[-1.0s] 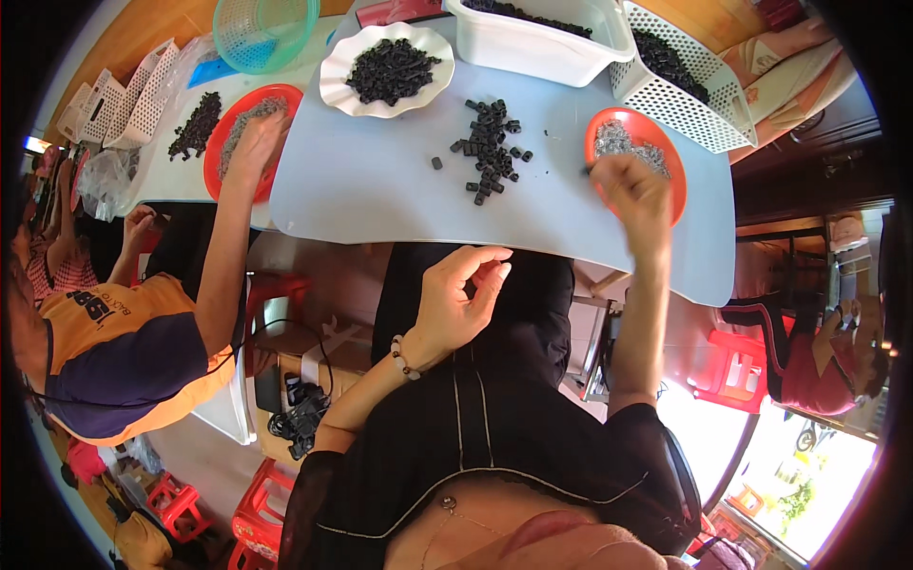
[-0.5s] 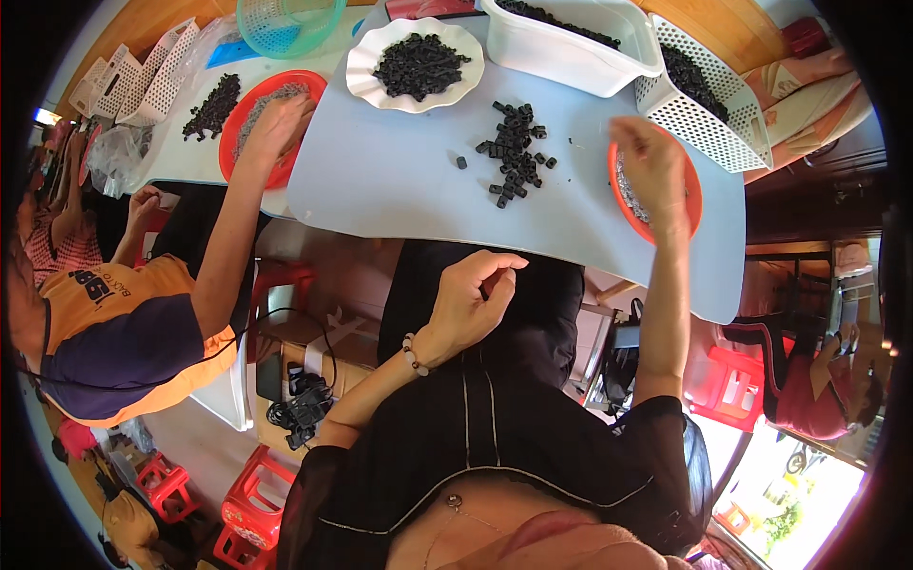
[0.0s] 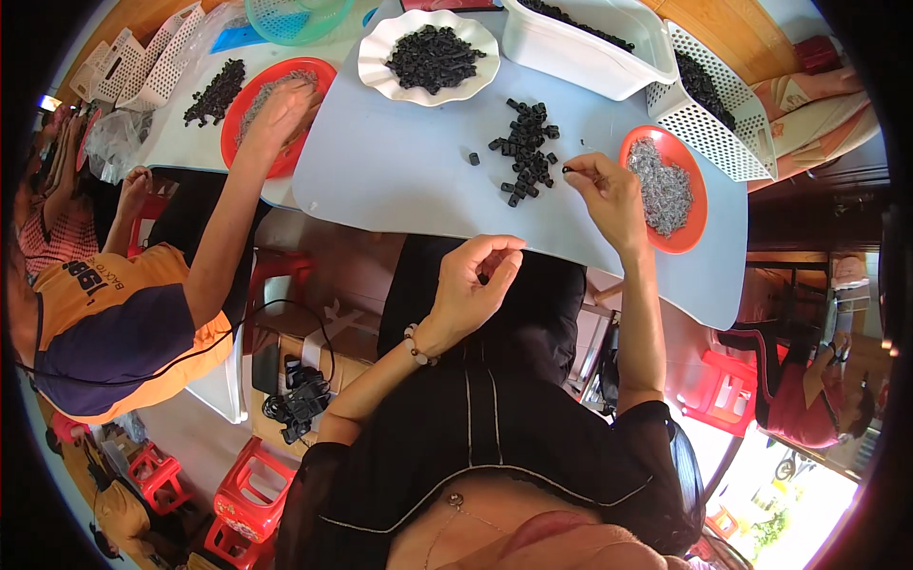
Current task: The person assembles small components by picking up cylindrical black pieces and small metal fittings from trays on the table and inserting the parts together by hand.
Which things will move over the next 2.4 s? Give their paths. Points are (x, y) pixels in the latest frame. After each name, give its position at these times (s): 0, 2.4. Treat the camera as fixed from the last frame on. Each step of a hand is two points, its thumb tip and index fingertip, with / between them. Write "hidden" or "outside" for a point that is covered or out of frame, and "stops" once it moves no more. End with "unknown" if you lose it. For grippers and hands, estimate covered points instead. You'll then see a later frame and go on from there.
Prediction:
small black cylindrical piece: (566, 170) (528, 240)
left hand: (516, 261)/(520, 246) (529, 251)/(528, 229)
right hand: (571, 176)/(572, 169) (649, 193)/(652, 192)

